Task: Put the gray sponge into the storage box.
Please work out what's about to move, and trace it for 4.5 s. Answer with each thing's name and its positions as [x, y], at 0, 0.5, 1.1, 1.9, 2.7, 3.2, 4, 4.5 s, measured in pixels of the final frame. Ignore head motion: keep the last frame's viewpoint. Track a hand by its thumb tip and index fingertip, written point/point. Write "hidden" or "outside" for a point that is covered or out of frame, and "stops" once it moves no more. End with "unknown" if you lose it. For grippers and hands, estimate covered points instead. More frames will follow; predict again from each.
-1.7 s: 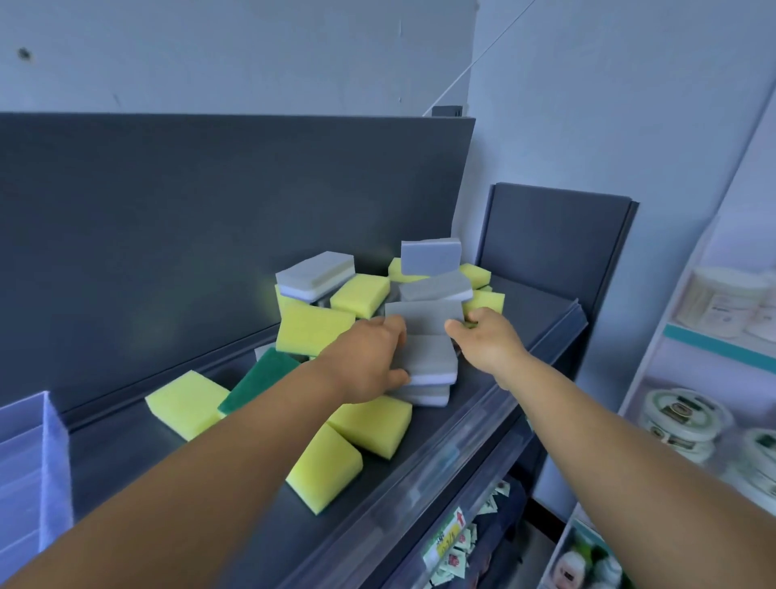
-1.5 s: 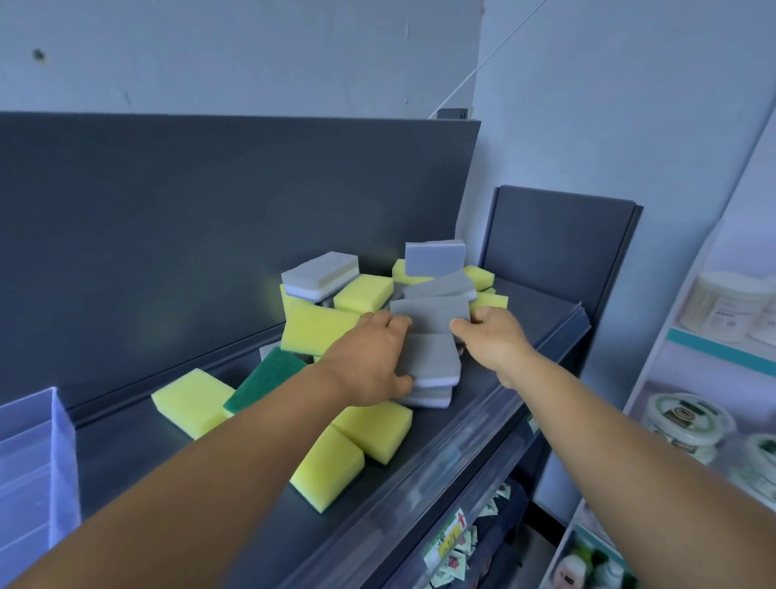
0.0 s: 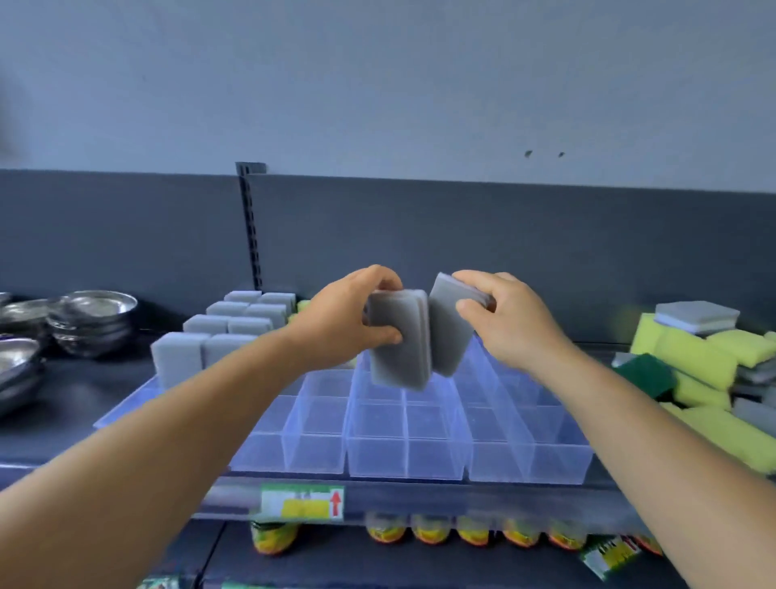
gray sponge: [400, 338] [185, 337] [134, 381] [150, 373] hidden hidden hidden hidden
gray sponge: [452, 322] [263, 324] [197, 367] [208, 396] stops
yellow sponge: [734, 437] [734, 437] [734, 437] [734, 437] [734, 437] [734, 437] [722, 439] [674, 379]
yellow sponge: [744, 443] [744, 443] [744, 443] [744, 443] [744, 443] [744, 443] [746, 475] [706, 385]
left hand: [398, 333]/[401, 291] [180, 320]/[197, 299] [135, 367]/[154, 335] [169, 386]/[185, 324] [514, 372]/[509, 328] [667, 387]/[661, 350] [698, 456]/[659, 423] [657, 378]/[657, 337]
right hand: [464, 296]/[445, 277] [283, 301]/[274, 281] [211, 334]/[201, 320] [187, 379]/[212, 328] [522, 378]/[535, 332] [701, 407]/[701, 368] [719, 446]/[726, 417] [697, 372]/[695, 336]

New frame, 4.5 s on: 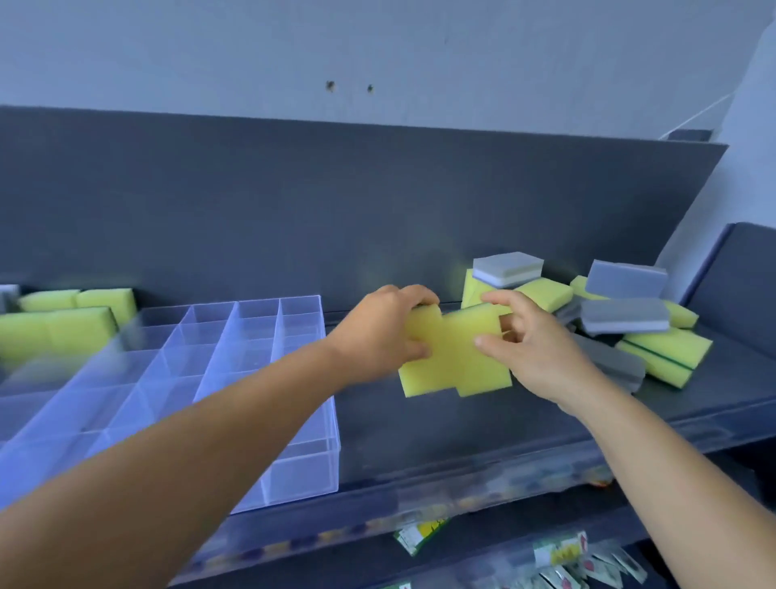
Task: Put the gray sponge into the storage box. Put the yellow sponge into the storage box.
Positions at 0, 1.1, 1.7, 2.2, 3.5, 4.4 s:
yellow sponge: [427, 355] outside outside outside stops
yellow sponge: [479, 350] [23, 334] [42, 373] stops
yellow sponge: [392, 335] [392, 335] [392, 335] [392, 335] [391, 359] [376, 301]
yellow sponge with green pad: [452, 340] [452, 340] [452, 340] [452, 340] [434, 354] [418, 282]
left hand: [431, 350]/[438, 301] outside outside/[3, 335] [110, 331]/[120, 282] [397, 355]/[392, 331] [365, 301]/[365, 271]
right hand: [471, 337]/[474, 296] [40, 311]/[45, 294] [40, 361]/[60, 327] [129, 326]/[164, 270] [438, 372]/[428, 337] [438, 265]/[432, 270]

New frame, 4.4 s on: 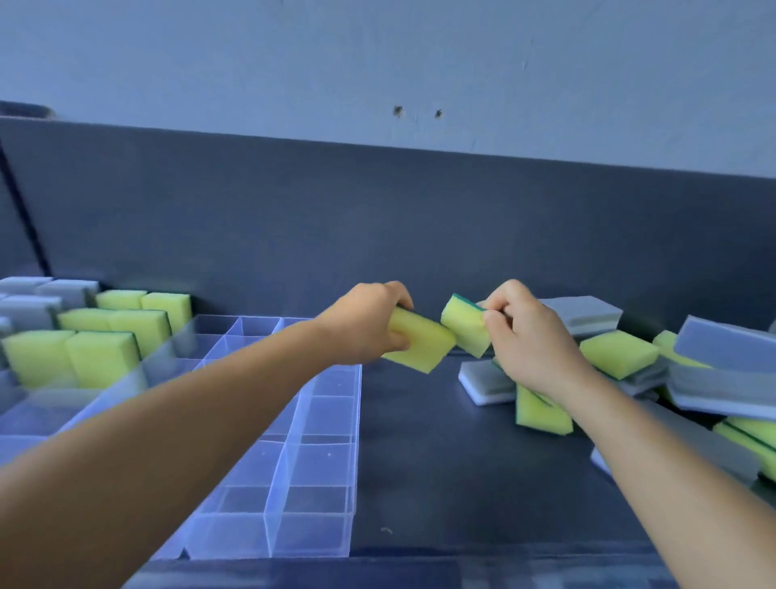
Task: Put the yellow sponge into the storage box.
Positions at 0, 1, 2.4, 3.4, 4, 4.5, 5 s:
yellow sponge: [418, 339] outside outside stops
yellow sponge with green pad: [467, 324] outside outside stops
yellow sponge: [548, 365] [548, 365] [548, 365] [548, 365] [505, 366] [456, 359] [251, 354]
yellow sponge: [542, 410] [542, 410] [542, 410] [542, 410] [542, 410] [504, 361] [330, 361]
left hand: [406, 337]/[410, 305] outside [55, 379]/[81, 319] [531, 385]/[532, 326] [488, 367]/[491, 328] [434, 353]/[445, 320] [238, 335]/[266, 296]
right hand: [492, 308]/[485, 313] [74, 307]/[74, 279] [64, 382]/[126, 313] [540, 399]/[565, 343] [530, 393]/[545, 352] [511, 379]/[507, 313] [350, 335]/[361, 307]

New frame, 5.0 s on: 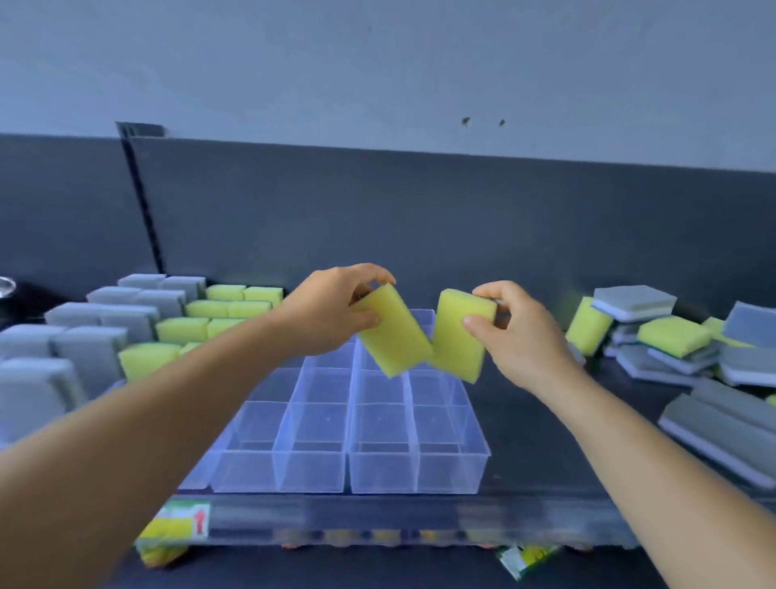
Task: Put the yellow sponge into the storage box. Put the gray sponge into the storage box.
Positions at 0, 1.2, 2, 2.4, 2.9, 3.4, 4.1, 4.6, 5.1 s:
yellow sponge: [394, 329] [85, 403] [83, 416] [83, 416] hidden hidden hidden hidden hidden
yellow sponge: [462, 334] [154, 388] [167, 421] hidden hidden hidden hidden hidden hidden
gray sponge: [545, 359] [545, 359] [545, 359] [545, 359] [545, 359] [571, 356] [546, 379] [518, 319] [364, 280]
gray sponge: [720, 440] [720, 440] [720, 440] [720, 440] [697, 424] [681, 414] [626, 401] [563, 324] [418, 276]
left hand: [376, 315]/[394, 283] [103, 378]/[146, 346] [176, 381]/[196, 314] [361, 370]/[369, 310] [572, 365]/[561, 332] [563, 367]/[554, 352] [561, 379]/[537, 361] [533, 315]/[527, 277] [363, 272]/[375, 251]
right hand: [466, 314]/[471, 292] [175, 362]/[182, 333] [180, 389]/[225, 309] [371, 373]/[403, 306] [600, 375]/[609, 322] [682, 427]/[663, 398] [600, 376]/[619, 349] [558, 308]/[555, 281] [424, 260]/[418, 237]

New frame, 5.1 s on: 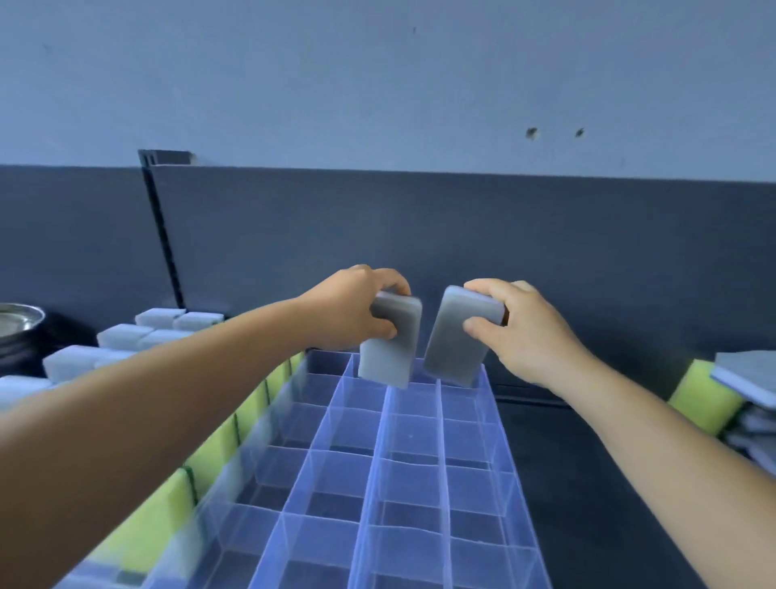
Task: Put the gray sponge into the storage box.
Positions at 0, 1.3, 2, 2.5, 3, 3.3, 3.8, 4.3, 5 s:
gray sponge: [390, 340] [323, 344] [327, 343] stops
gray sponge: [462, 336] [363, 344] [374, 344] stops
gray sponge: [748, 374] [748, 374] [748, 374] [748, 374] [748, 374] outside [773, 388] [695, 411] [399, 352]
gray sponge: outside outside outside outside outside outside outside outside [480, 350]
left hand: [391, 326]/[407, 299] [307, 311]/[315, 303] [339, 344]/[342, 326] [534, 384]/[534, 334] outside outside outside/[763, 340] [702, 400]/[697, 360] [394, 334]/[404, 302]
right hand: [471, 314]/[464, 282] [369, 331]/[374, 315] [379, 348]/[390, 320] [553, 396]/[567, 340] outside outside outside outside [491, 320]/[483, 290]

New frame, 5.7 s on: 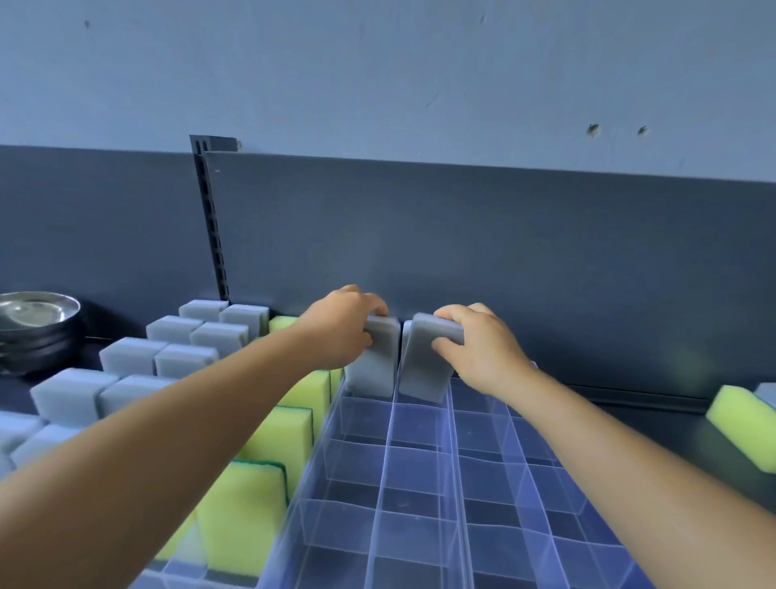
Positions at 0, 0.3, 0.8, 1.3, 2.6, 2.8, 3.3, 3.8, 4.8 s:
gray sponge: [428, 358] [418, 371] [427, 370] [427, 370] [427, 370] [427, 370] [427, 370] [427, 370] hidden
gray sponge: outside outside outside outside outside outside outside [652, 382] [362, 378]
gray sponge: outside outside outside outside outside outside outside outside [423, 391]
left hand: [365, 332]/[385, 313] [368, 354]/[381, 333] [420, 365]/[421, 317] [654, 405]/[628, 352] outside outside outside [663, 363]/[673, 319] [349, 361]/[366, 326]
right hand: [436, 335]/[431, 316] [420, 358]/[420, 341] [444, 371]/[459, 314] [672, 419]/[685, 348] outside outside outside [756, 404]/outside [429, 368]/[432, 342]

